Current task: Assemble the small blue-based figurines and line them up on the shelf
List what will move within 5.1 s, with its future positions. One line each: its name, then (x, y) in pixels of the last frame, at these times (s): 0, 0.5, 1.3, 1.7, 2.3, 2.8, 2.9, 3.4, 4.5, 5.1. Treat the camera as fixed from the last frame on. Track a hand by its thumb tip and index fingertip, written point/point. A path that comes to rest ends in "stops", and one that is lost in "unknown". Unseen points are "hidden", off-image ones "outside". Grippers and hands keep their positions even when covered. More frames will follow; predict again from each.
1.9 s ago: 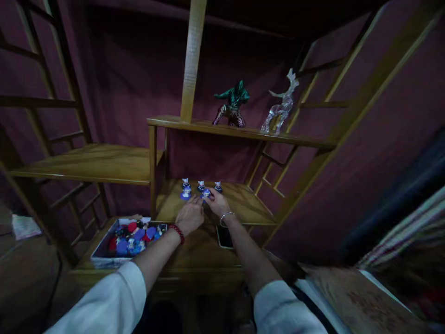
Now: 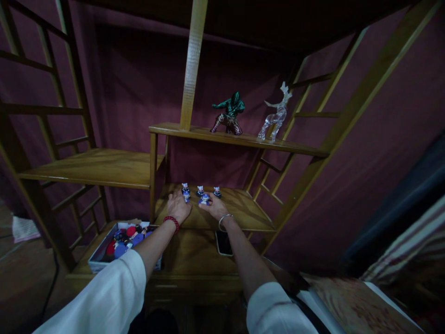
left hand: (189, 202)/(184, 192) (189, 201)/(184, 190) (189, 201)/(185, 189) (189, 201)/(184, 189) (189, 201)/(183, 189) (188, 202)/(184, 189) (188, 202)/(183, 189) (189, 202)/(184, 188) (190, 202)/(183, 188) (183, 210)/(176, 192)

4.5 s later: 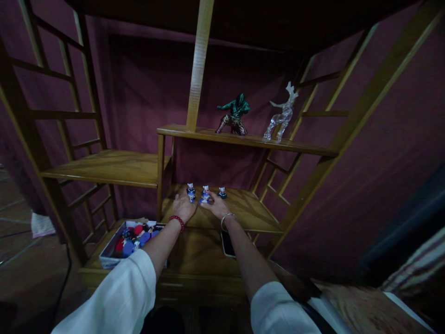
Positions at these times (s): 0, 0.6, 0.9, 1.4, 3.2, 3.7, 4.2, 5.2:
left hand: (194, 202)/(188, 189) (188, 209)/(181, 192) (184, 212)/(180, 194) (184, 212)/(181, 195) unknown
right hand: (201, 205)/(204, 193) (202, 206)/(205, 193) (201, 205)/(205, 193) (201, 206)/(206, 194) (133, 254)/(128, 260) (140, 252)/(137, 250) (145, 253)/(141, 255) (146, 252)/(142, 249)

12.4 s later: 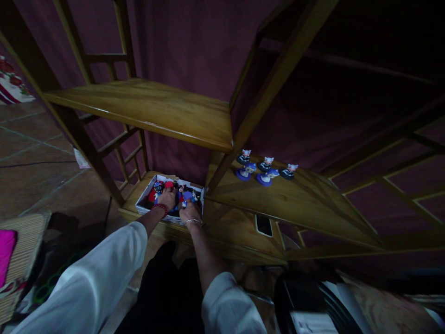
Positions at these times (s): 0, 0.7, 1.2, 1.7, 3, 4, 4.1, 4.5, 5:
small blue-haired figurine: (186, 199) (186, 200) (187, 202) (192, 224) outside outside outside outside outside
round blue figurine base: hidden hidden (176, 203) (180, 227) outside outside outside outside outside
left hand: (175, 199)/(177, 191) (178, 199)/(178, 190) (178, 207)/(182, 196) (183, 238)/(190, 223) unknown
right hand: (184, 206)/(184, 205) (184, 207)/(184, 203) (186, 209)/(186, 201) (189, 230)/(190, 221) outside unknown

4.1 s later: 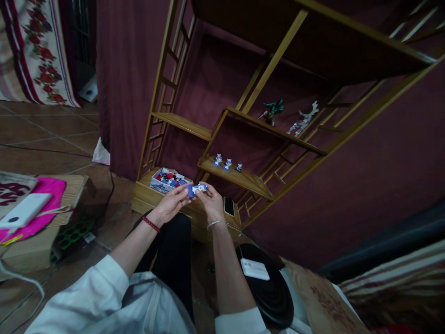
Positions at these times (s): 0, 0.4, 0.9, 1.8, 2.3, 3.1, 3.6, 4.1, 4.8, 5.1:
small blue-haired figurine: (200, 187) (197, 188) (197, 186) (199, 185) (204, 187) (206, 187) (218, 185) (221, 185) (221, 192) (223, 196)
round blue figurine base: (191, 191) (189, 193) (189, 191) (193, 188) (198, 191) (202, 191) (213, 188) (215, 189) (217, 195) (219, 199)
left hand: (190, 191)/(194, 184) (188, 190)/(192, 186) (188, 187)/(191, 188) (192, 186)/(194, 188) (198, 187)/(199, 188) (202, 185)/(202, 188) (214, 184)/(213, 186) (216, 185)/(217, 185) (218, 191)/(217, 193) (219, 194)/(219, 198)
right hand: (196, 190)/(199, 183) (193, 191)/(196, 184) (194, 188)/(197, 182) (197, 189)/(197, 183) (203, 190)/(200, 183) (206, 188)/(204, 184) (217, 187)/(216, 183) (218, 187)/(218, 185) (220, 195)/(218, 189) (222, 198)/(220, 193)

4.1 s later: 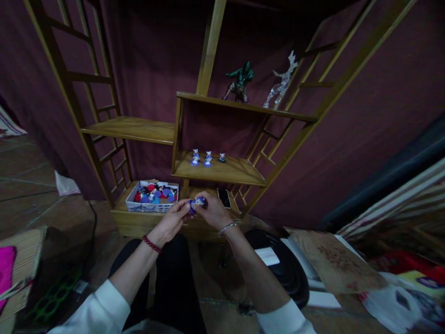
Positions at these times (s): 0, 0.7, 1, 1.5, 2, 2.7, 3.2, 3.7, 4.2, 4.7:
small blue-haired figurine: (198, 201) (201, 209) (204, 214) (201, 212) (199, 213) (197, 217) (202, 225) (212, 214) (217, 199) (232, 188)
round blue figurine base: (192, 209) (196, 216) (200, 221) (197, 219) (194, 219) (192, 224) (198, 235) (207, 222) (213, 206) (228, 196)
left hand: (192, 205)/(194, 201) (196, 211)/(197, 211) (199, 214)/(200, 217) (196, 215)/(196, 216) (192, 213)/(195, 214) (190, 218)/(193, 219) (195, 226)/(197, 227) (205, 215)/(207, 218) (210, 200)/(213, 202) (224, 191)/(229, 192)
right hand: (196, 205)/(195, 201) (200, 214)/(196, 207) (204, 218)/(199, 212) (201, 218)/(196, 210) (198, 218)/(196, 208) (196, 223)/(193, 212) (203, 233)/(197, 220) (212, 220)/(207, 211) (216, 203)/(213, 197) (231, 193)/(227, 185)

